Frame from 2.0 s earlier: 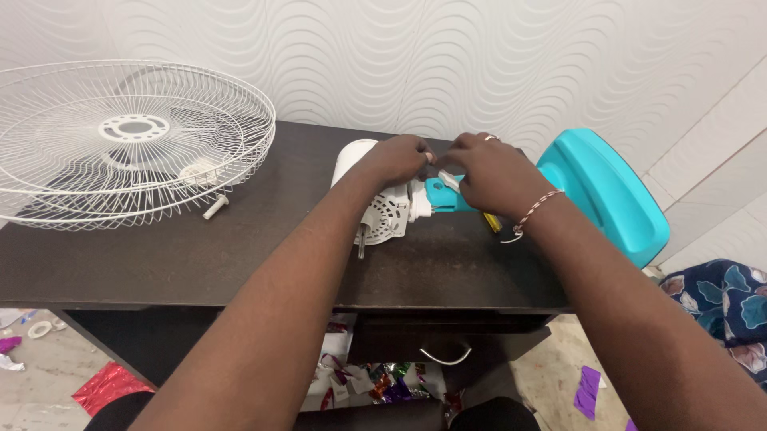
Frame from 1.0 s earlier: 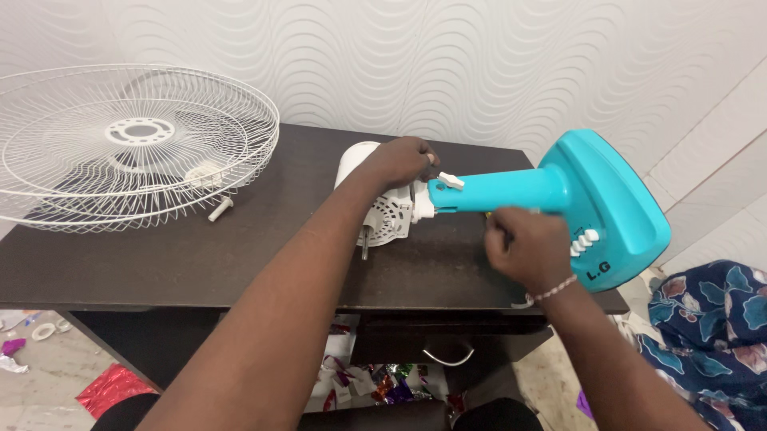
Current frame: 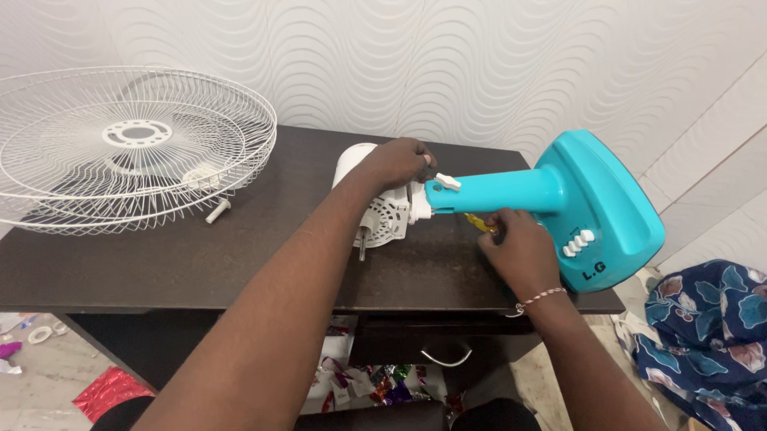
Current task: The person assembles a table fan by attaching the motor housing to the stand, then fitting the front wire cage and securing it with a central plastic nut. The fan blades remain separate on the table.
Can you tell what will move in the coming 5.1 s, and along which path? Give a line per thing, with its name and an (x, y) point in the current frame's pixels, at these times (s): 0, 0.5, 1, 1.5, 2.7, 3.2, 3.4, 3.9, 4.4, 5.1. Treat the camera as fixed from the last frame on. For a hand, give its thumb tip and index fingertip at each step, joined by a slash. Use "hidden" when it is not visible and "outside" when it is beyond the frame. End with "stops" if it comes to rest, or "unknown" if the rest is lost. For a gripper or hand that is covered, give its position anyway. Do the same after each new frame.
yellow screwdriver: (482, 224) (485, 181) (451, 133) (435, 153) (433, 159) (433, 160) (434, 161) (434, 164) (465, 170) (452, 244)
left hand: (424, 162)/(429, 165) (431, 149)/(428, 166) (425, 107)/(430, 161) (425, 105)/(428, 160) (424, 106)/(431, 163) (422, 103)/(435, 160) (422, 104)/(434, 163) (422, 106)/(432, 164) (425, 111)/(429, 168) (450, 195)/(428, 173)
right hand: (488, 237)/(494, 225) (512, 170)/(508, 150) (484, 102)/(474, 85) (451, 137)/(431, 110) (435, 141)/(428, 123) (440, 145)/(429, 120) (440, 145)/(432, 123) (436, 148)/(435, 126) (467, 162)/(467, 130) (442, 254)/(442, 237)

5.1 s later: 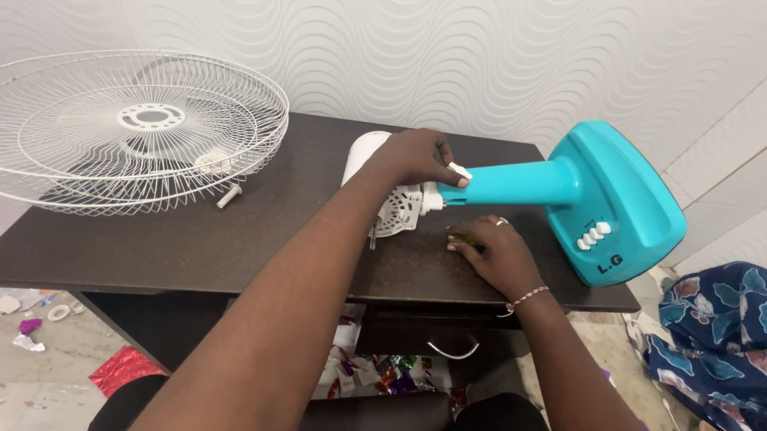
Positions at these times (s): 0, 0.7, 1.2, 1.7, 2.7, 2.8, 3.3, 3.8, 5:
white fan motor housing: (395, 201) (399, 202) (396, 198) (392, 200) (360, 166) stops
left hand: (463, 189)/(440, 166) (451, 177)/(440, 166) (456, 183)/(451, 166) (447, 171)/(444, 165) (459, 174)/(444, 174) (464, 178)/(449, 170) (453, 186)/(453, 168) (456, 175)/(438, 163) (461, 189)/(458, 176)
right hand: (452, 248)/(452, 232) (475, 227)/(478, 208) (466, 216)/(468, 206) (470, 209)/(496, 188) (511, 186)/(500, 201) (510, 187)/(501, 199) (501, 187)/(499, 195) stops

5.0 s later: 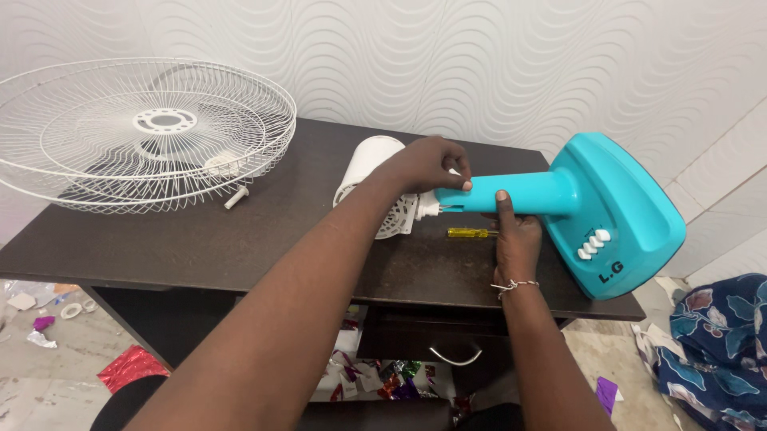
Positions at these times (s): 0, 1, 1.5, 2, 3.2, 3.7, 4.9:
left hand: (464, 192)/(461, 179) (449, 177)/(444, 164) (457, 187)/(463, 169) (464, 191)/(466, 182) (445, 189)/(445, 169) (448, 210)/(440, 164) (448, 208)/(441, 152)
right hand: (501, 191)/(501, 195) (501, 192)/(502, 196) (502, 191)/(504, 195) (503, 191)/(504, 194) (501, 195)/(499, 223) (451, 161)/(450, 155) (457, 185)/(461, 172)

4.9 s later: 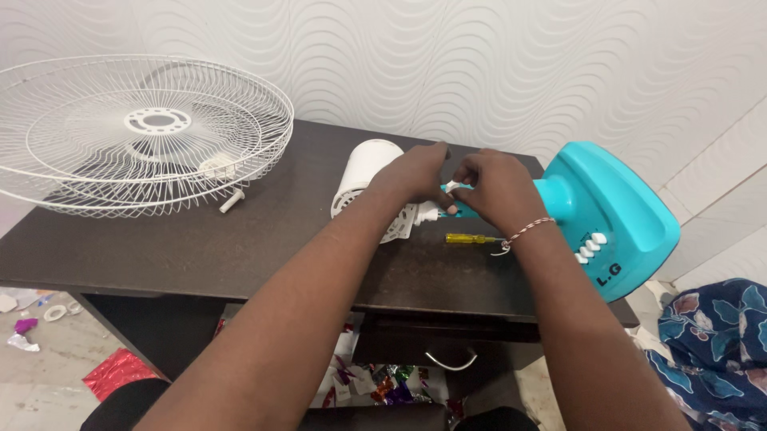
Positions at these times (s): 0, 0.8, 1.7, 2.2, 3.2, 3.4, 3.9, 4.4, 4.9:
white fan motor housing: (364, 176) (383, 196) (378, 180) (381, 164) (391, 157) (392, 158) (396, 158) stops
white plastic oscillation pin: (231, 201) (231, 201) (231, 201) (231, 201) hidden hidden hidden hidden (349, 168)
white wing knob: (455, 187) (487, 138) stops
left hand: (449, 216)/(442, 160) (387, 165)/(401, 142) (364, 253)/(365, 161) (370, 206)/(360, 137) (246, 232)/(233, 200) (254, 231)/(243, 202) (266, 219)/(256, 189) (261, 214)/(257, 215) (353, 160)/(351, 151)
right hand: (458, 194)/(462, 181) (445, 217)/(444, 179) (377, 232)/(367, 209) (400, 142)/(395, 140) (432, 113)/(414, 130) (432, 114)/(415, 130) stops

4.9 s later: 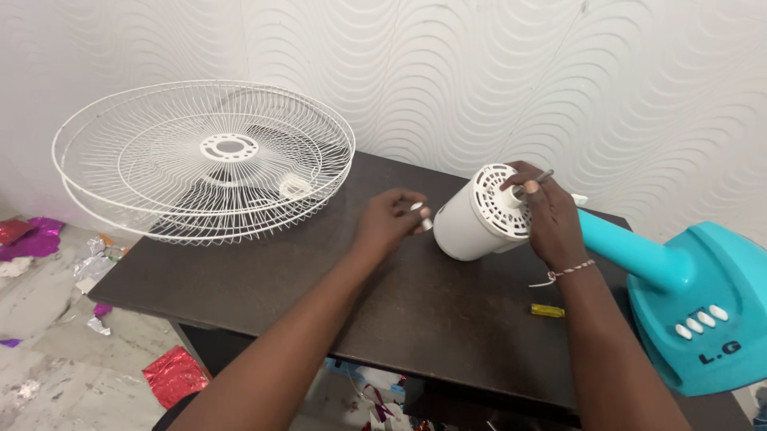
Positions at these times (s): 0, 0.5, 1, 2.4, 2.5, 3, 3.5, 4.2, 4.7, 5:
turquoise fan stand: (682, 272) (682, 272) (682, 272) (682, 272) (682, 272) (682, 272) (681, 275) (681, 274) (679, 263) (669, 252)
white plastic oscillation pin: (422, 215) (429, 204) (436, 198) (436, 231) (435, 233) hidden hidden hidden hidden hidden
left hand: (428, 208)/(425, 199) (431, 199)/(429, 193) (442, 208)/(440, 198) (437, 221)/(444, 213) stops
right hand: (529, 180)/(505, 190) (527, 185)/(504, 192) (527, 184)/(504, 190) (528, 176)/(504, 185) (525, 176)/(503, 186) (556, 194)/(556, 196) (600, 221)/(558, 218) (588, 219)/(572, 203) (620, 230)/(573, 215) (603, 227)/(563, 224)

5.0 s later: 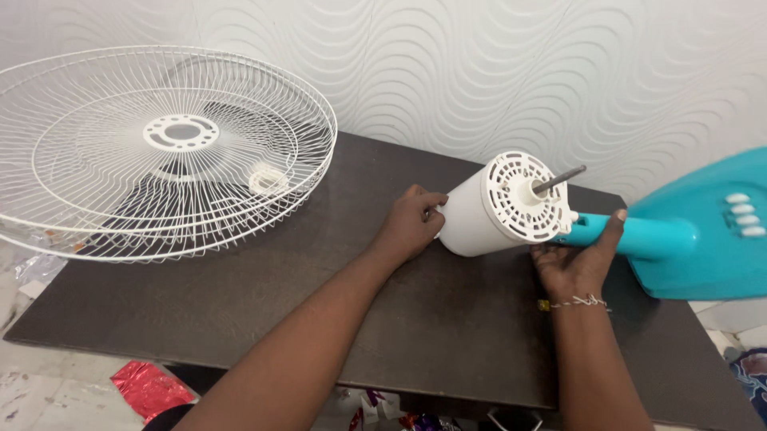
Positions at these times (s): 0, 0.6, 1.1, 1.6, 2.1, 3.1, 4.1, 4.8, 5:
turquoise fan stand: (688, 237) (687, 243) (685, 241) (683, 237) (679, 233) (667, 221) (622, 174) (602, 156) (603, 156)
white fan motor housing: (497, 206) (495, 206) (494, 210) (493, 207) (496, 209) (497, 232) (507, 228) (522, 233) (524, 231)
white plastic oscillation pin: hidden hidden hidden hidden hidden (446, 275) (430, 220) (440, 219) (453, 214)
left hand: (437, 213)/(444, 200) (439, 224)/(443, 209) (440, 229)/(440, 213) (440, 234)/(438, 216) (443, 236)/(439, 218) (449, 255)/(444, 233) (439, 229)/(445, 211) (450, 222)/(456, 195) (458, 225)/(461, 201)
right hand: (625, 216)/(573, 210) (624, 212)/(566, 207) (625, 207)/(565, 210) (619, 201)/(567, 209) (630, 233)/(619, 243) (546, 201)/(538, 173) (561, 204)/(547, 178) (584, 192)/(569, 180) (586, 192)/(569, 178)

